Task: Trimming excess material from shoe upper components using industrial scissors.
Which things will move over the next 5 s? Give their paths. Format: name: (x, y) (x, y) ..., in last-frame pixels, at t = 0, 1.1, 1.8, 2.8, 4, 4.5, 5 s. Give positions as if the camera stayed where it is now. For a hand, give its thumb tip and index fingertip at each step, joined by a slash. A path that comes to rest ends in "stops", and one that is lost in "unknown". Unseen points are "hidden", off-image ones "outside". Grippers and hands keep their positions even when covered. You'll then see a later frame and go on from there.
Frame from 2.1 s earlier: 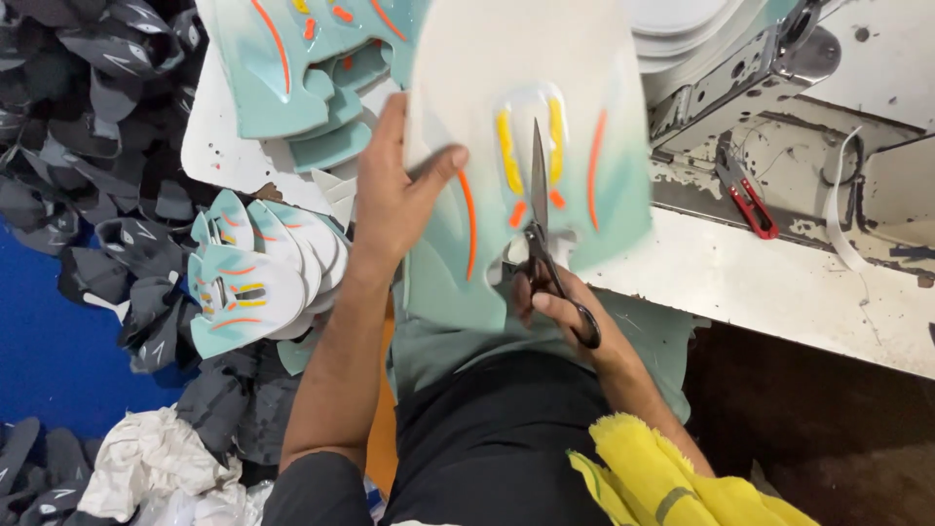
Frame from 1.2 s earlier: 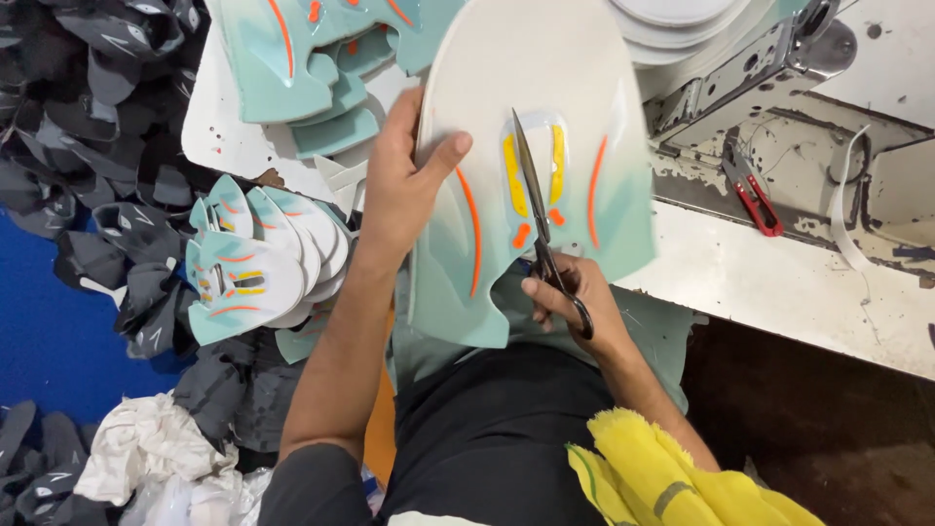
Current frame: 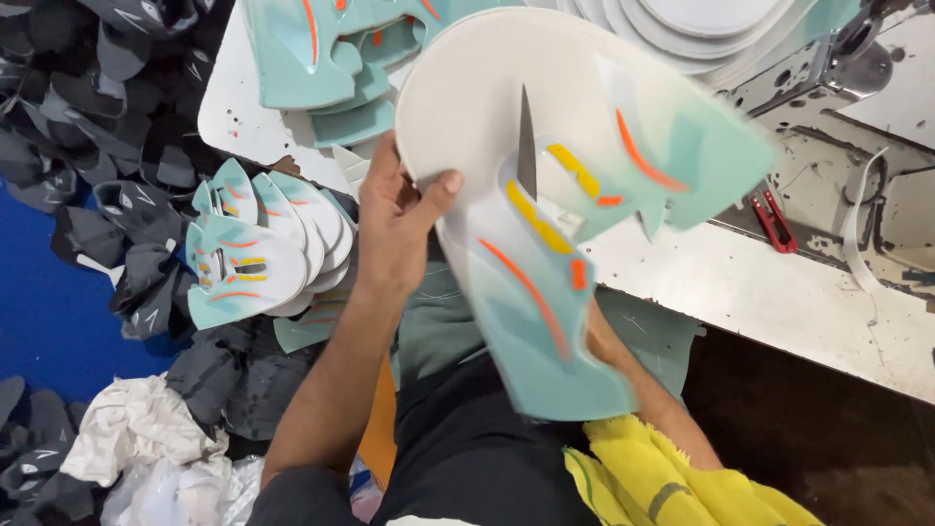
black-handled metal scissors: (529, 183) (548, 177) (542, 193) (560, 201) (563, 223) stops
mint and white shoe upper: (555, 197) (588, 169) (579, 165) (566, 177) (550, 245) (525, 254) (545, 253)
left hand: (461, 177)/(443, 128) (477, 207)/(465, 170) (478, 180)/(471, 137) (498, 193)/(493, 164) (494, 219)/(501, 192) (480, 217)/(494, 188) (494, 218)/(500, 188)
right hand: (521, 266)/(508, 240) (534, 287)/(528, 285) (538, 295)/(529, 288) (551, 277)/(543, 261) (586, 265)/(565, 245) (584, 266)/(564, 244) (564, 276)/(549, 262)

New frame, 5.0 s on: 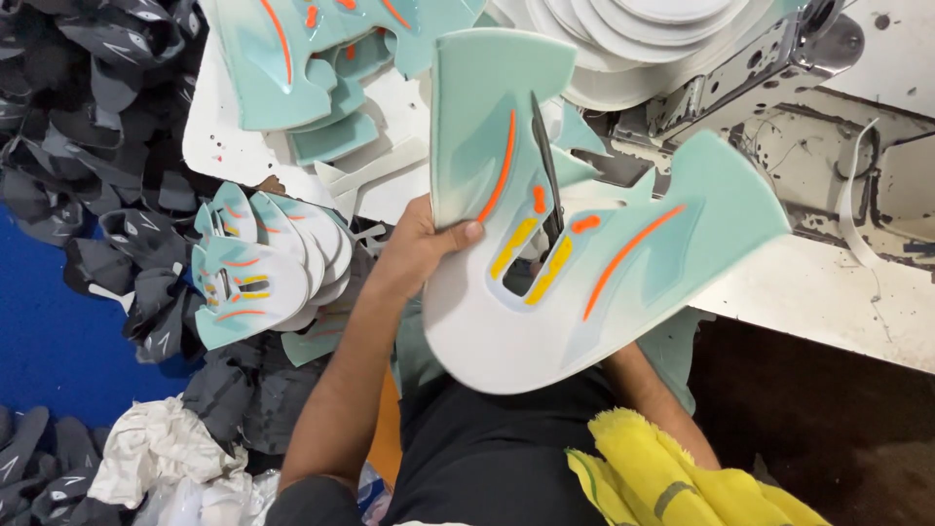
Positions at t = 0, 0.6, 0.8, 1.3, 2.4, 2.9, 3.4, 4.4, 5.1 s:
black-handled metal scissors: (555, 222) (543, 232) (560, 226) (550, 223) (552, 213) (561, 225) (564, 234) (542, 236) (553, 251)
mint and white shoe upper: (533, 256) outside (669, 24) stops
mint and white shoe upper: (304, 26) (304, 26) (304, 26) outside (481, 90) (501, 107) (534, 122) (532, 143) (558, 206)
left hand: (480, 224)/(485, 193) outside outside (303, 10)/outside (465, 175)/(456, 148) (482, 185)/(480, 158) (482, 176)/(477, 153) (468, 136)/(447, 101) (498, 190)/(487, 147)
right hand: (560, 275)/(544, 261) (526, 276)/(529, 284) (541, 267)/(543, 282) (531, 268)/(534, 281) (527, 299)/(534, 261) (541, 285)/(549, 264) (562, 293)/(559, 286) (536, 290)/(532, 291) (537, 294)/(535, 295)

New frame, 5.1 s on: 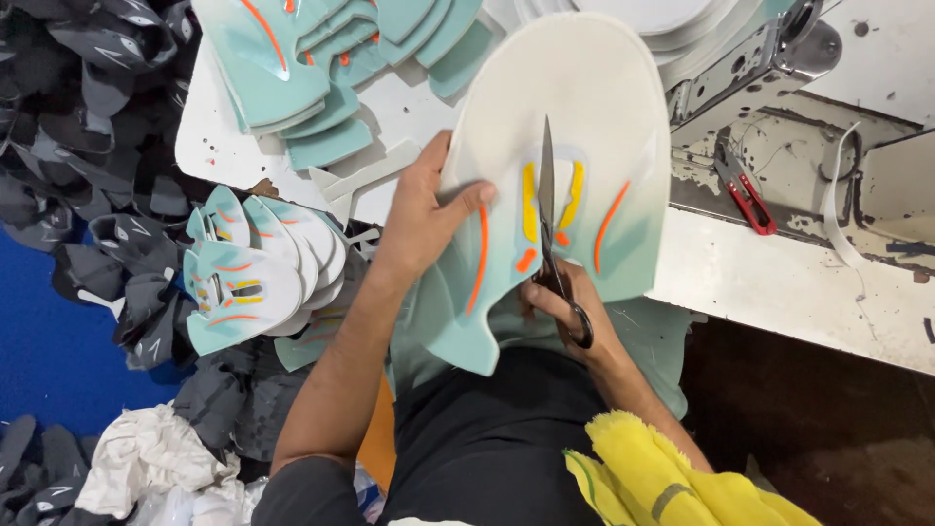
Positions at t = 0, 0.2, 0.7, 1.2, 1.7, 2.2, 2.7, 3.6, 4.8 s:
black-handled metal scissors: (548, 245) (549, 242) (539, 192) (535, 182) (524, 170) (530, 180) (529, 176) (536, 178) (560, 198)
mint and white shoe upper: (551, 197) (549, 189) (546, 193) (543, 193) (554, 184) (563, 183) (561, 166) (550, 149) (556, 197)
left hand: (492, 184)/(480, 141) (484, 176)/(475, 144) (473, 173)/(460, 128) (447, 173)/(430, 120) (460, 188)/(442, 133) (452, 196)/(431, 143) (462, 216)/(455, 177) (463, 201)/(453, 148) (492, 215)/(495, 190)
right hand: (532, 289)/(530, 290) (533, 285)/(532, 290) (521, 277)/(513, 244) (531, 288)/(516, 248) (517, 284)/(502, 262) (516, 277)/(510, 272) (523, 284)/(518, 278) (530, 284)/(523, 269) (554, 269)/(555, 244)

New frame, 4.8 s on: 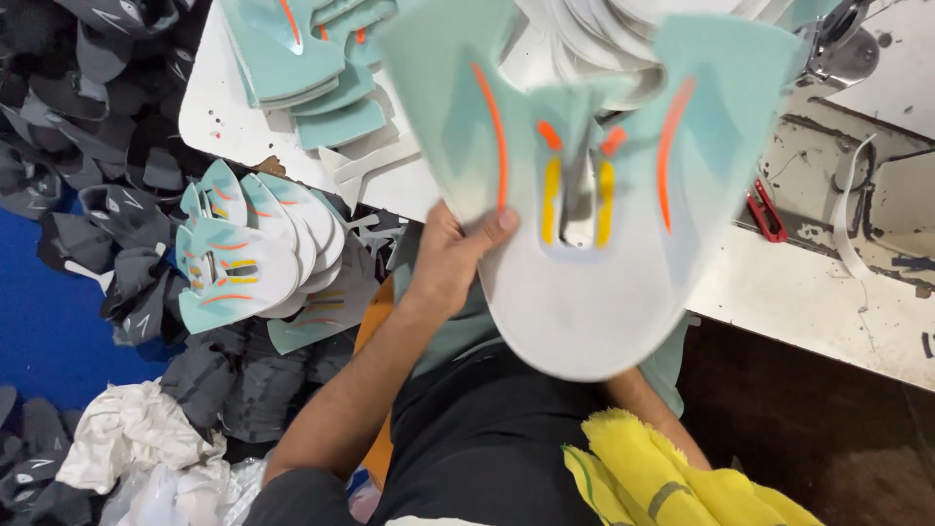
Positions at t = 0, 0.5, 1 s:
mint and white shoe upper: (577, 202) (575, 219) (540, 248)
left hand: (511, 216)/(514, 190) (506, 207)/(507, 180) (488, 211)/(492, 188)

